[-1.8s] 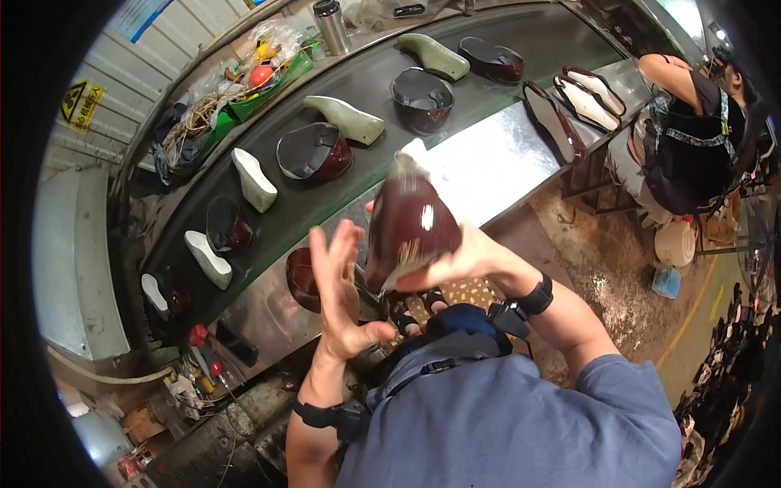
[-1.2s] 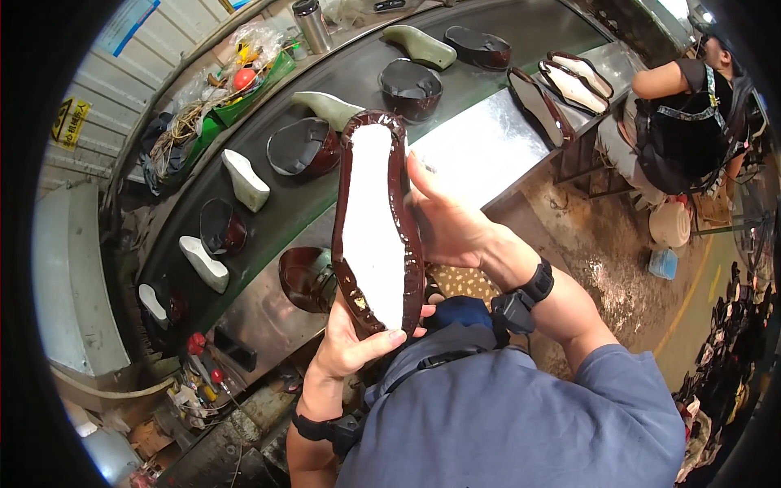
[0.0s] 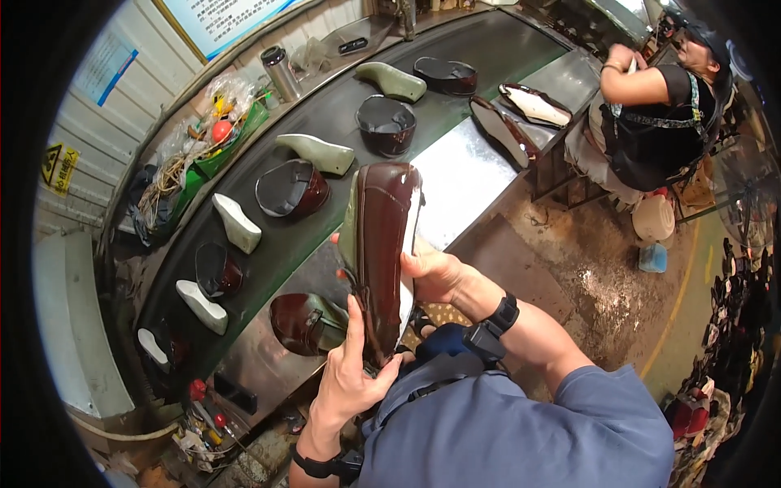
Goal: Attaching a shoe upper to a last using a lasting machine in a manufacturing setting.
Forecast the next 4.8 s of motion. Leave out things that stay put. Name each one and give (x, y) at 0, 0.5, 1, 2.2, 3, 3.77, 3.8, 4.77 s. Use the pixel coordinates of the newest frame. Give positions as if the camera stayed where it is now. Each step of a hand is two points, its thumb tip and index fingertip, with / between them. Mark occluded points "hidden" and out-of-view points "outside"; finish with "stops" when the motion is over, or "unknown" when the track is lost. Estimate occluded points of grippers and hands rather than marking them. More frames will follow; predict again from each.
burgundy loafer on a last: (383, 259) (391, 250) (364, 247) (357, 244) (375, 249) (401, 227) (402, 228) (389, 224)
left hand: (396, 362)/(349, 293) (397, 344)/(355, 286) (355, 268)/(331, 235) (381, 270)/(323, 227) (409, 279)/(337, 231) (410, 264)/(371, 216) (410, 264)/(373, 216) (403, 252)/(370, 227)
right hand: (408, 262)/(350, 232) (392, 280)/(370, 230) (378, 300)/(387, 224) (375, 303)/(373, 208) (384, 310)/(369, 227) (399, 277)/(389, 243) (399, 276)/(391, 243) (410, 260)/(395, 202)

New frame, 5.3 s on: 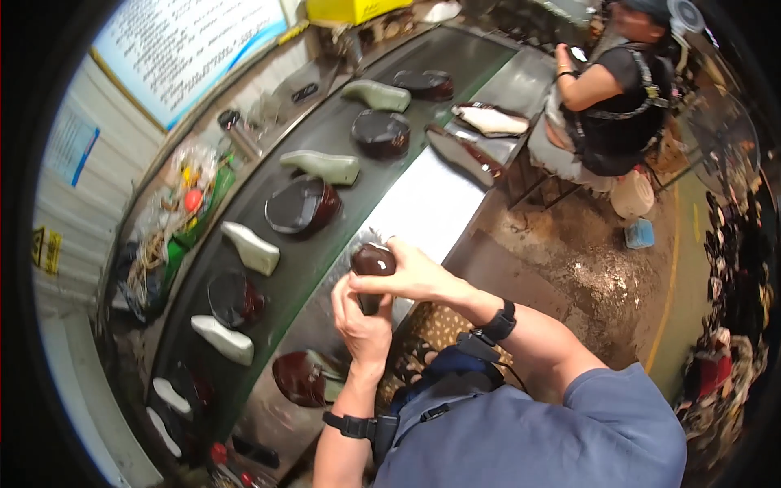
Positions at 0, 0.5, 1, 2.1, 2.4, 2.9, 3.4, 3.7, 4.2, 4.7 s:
burgundy loafer on a last: (372, 268) (447, 189) (456, 148) (505, 92) stops
pale green shoe last: (377, 95) (377, 95) (377, 95) (339, 131) (348, 189) (368, 287) (345, 264) (345, 269) (361, 277) (405, 299)
burgundy leather shoe upper: (423, 84) (423, 84) (423, 84) (458, 47) (445, 41) (446, 133) (392, 253) (401, 290) (381, 289) (367, 275)
left hand: (389, 290)/(356, 272) (350, 355)/(340, 346) (377, 202)/(370, 195) (338, 144)/(347, 143) (352, 275)/(345, 289) (394, 289)/(368, 289) (380, 254)/(402, 241) (349, 263)/(362, 253) (320, 276)/(350, 273) (326, 264)/(325, 272)
right hand: (360, 284)/(384, 264) (461, 221)/(474, 190) (475, 181)/(488, 152) (441, 85)/(457, 83) (436, 81)/(448, 89) (498, 179)/(489, 170) (429, 291)/(427, 261) (443, 332)/(432, 288) (449, 335)/(429, 322) (417, 322)/(403, 278)

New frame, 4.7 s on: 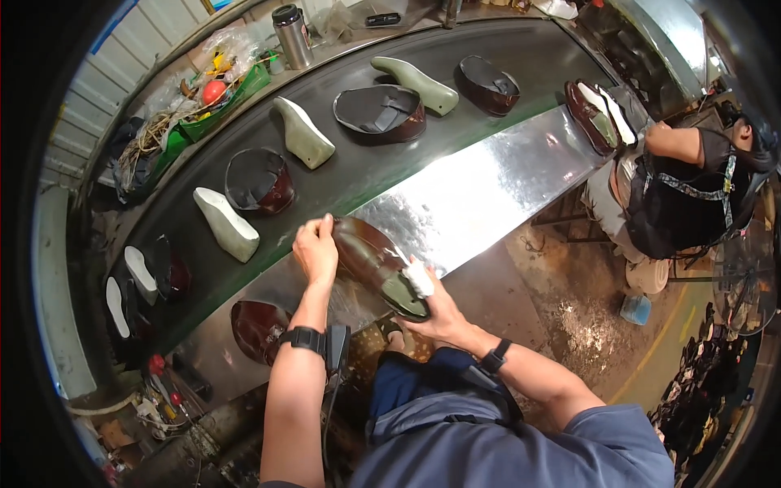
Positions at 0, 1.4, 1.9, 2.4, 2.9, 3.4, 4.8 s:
pale green shoe last: (400, 290) outside outside outside outside outside outside
burgundy leather shoe upper: (372, 260) outside outside outside outside outside outside
left hand: (328, 216)/(324, 223) outside outside outside outside outside outside
right hand: (403, 319)/(408, 269) outside/(246, 487) outside outside outside outside outside

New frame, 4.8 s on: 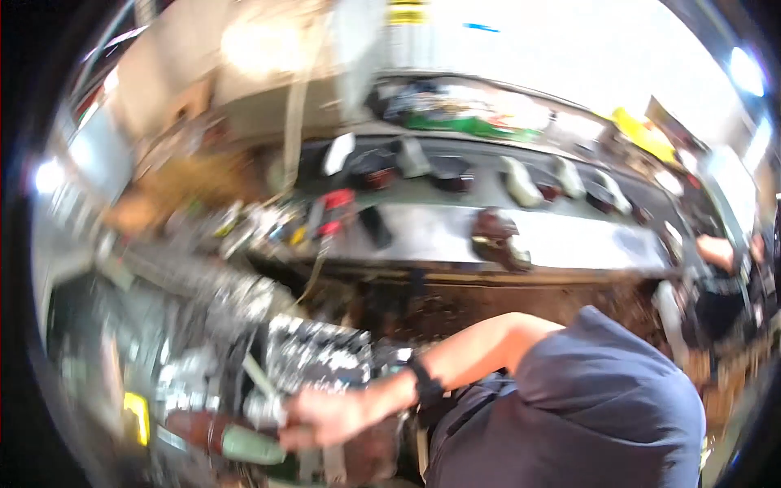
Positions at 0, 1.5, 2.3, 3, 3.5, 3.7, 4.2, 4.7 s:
pale green shoe last: (619, 201) (619, 201) (628, 195) (577, 245) (586, 265) (588, 265) (588, 275) (578, 275)
burgundy leather shoe upper: hidden (663, 211) (657, 190) (624, 230) (590, 233) (593, 234) (583, 245) (559, 232)
left hand: (338, 472)/(315, 455) (563, 275)/(564, 247) (630, 210)/(616, 197) (586, 225)/(566, 224) (567, 213)/(561, 216) (571, 213)/(564, 217) (569, 230)/(558, 227) (530, 202)/(517, 208)
right hand: (290, 443)/(296, 434) (653, 223)/(657, 224) (637, 209)/(643, 213) (621, 264)/(626, 268) (594, 286)/(596, 269) (590, 270)/(605, 254) (587, 285)/(595, 262) (562, 231)/(548, 235)

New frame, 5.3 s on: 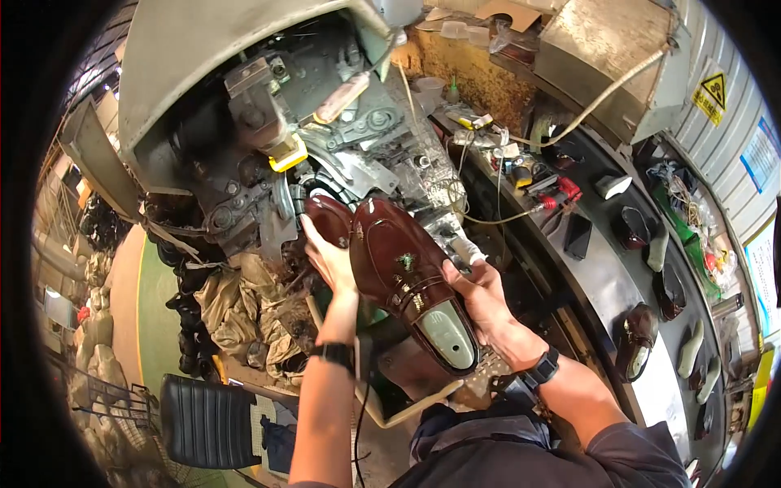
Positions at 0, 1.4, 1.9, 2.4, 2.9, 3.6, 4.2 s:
pale green shoe last: hidden hidden hidden hidden hidden (418, 280) (640, 335)
burgundy leather shoe upper: (327, 222) hidden hidden hidden hidden (461, 337) (632, 362)
pale green shoe last: (445, 334) (372, 264) (370, 260) (363, 252) stops
burgundy leather shoe upper: (397, 262) (334, 209) (333, 209) (330, 205) (335, 206) (335, 206) hidden
left hand: (357, 230)/(303, 217) (331, 254)/(343, 247) (329, 249)/(342, 243) (358, 286)/(373, 296) (390, 351)/(383, 336) (400, 237)/(432, 243) (638, 266)/(643, 293)
right hand: (447, 263)/(448, 265) (373, 219)/(377, 216) (374, 217)/(375, 220) (376, 230)/(373, 241) (410, 231)/(414, 232) (464, 414)/(504, 290) (643, 394)/(669, 354)

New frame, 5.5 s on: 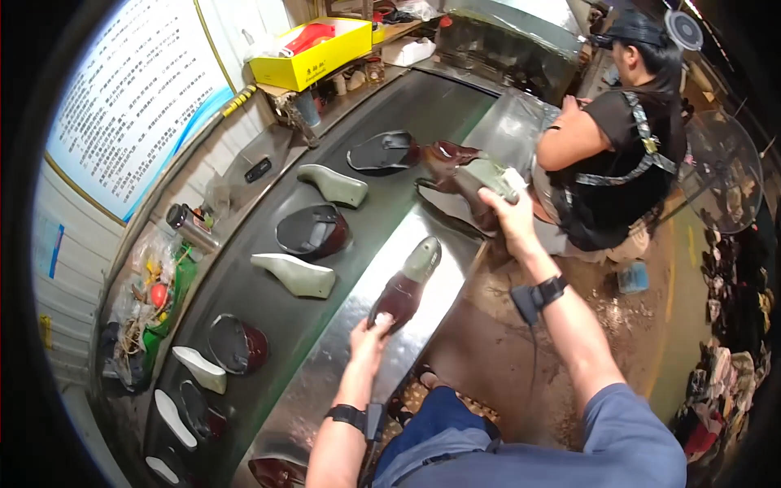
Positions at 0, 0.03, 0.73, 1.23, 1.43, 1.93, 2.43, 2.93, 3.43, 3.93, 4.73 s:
burgundy loafer on a last: (406, 287) (405, 287) (376, 304) (385, 290) (397, 285) (417, 236) stops
pale green shoe last: (333, 184) (333, 184) (333, 184) (333, 184) (333, 184) (333, 184) (348, 174) (365, 226) (382, 347) stops
burgundy leather shoe upper: (383, 151) (383, 151) (383, 151) (383, 151) (383, 151) (383, 151) (381, 139) (385, 173) (378, 298) stops
pale green shoe last: (294, 273) (294, 273) (294, 273) (294, 273) (294, 273) (294, 273) (294, 273) (294, 273) (313, 256) (334, 419) (358, 404)
burgundy leather shoe upper: (312, 231) (312, 231) (312, 231) (312, 231) (312, 231) (312, 231) (312, 231) (312, 231) (312, 231) (336, 201) (346, 400)
left hand: (384, 319)/(373, 317) (391, 316)/(383, 312) (363, 287)/(388, 285) (379, 279)/(395, 276) (377, 281)/(397, 273) (359, 333)/(351, 329) (341, 373)/(337, 369) (283, 278)/(283, 279) (308, 240)/(317, 243) (342, 419)/(308, 412) (301, 392)/(305, 389)
right hand: (479, 199)/(487, 186) (485, 181)/(493, 170) (396, 337)/(379, 268) (400, 323)/(389, 257) (414, 315)/(404, 253) (444, 242)/(447, 227) (371, 169)/(373, 152) (419, 249)/(396, 213) (399, 272)/(402, 267) (351, 195)/(362, 195) (416, 431)/(390, 430)

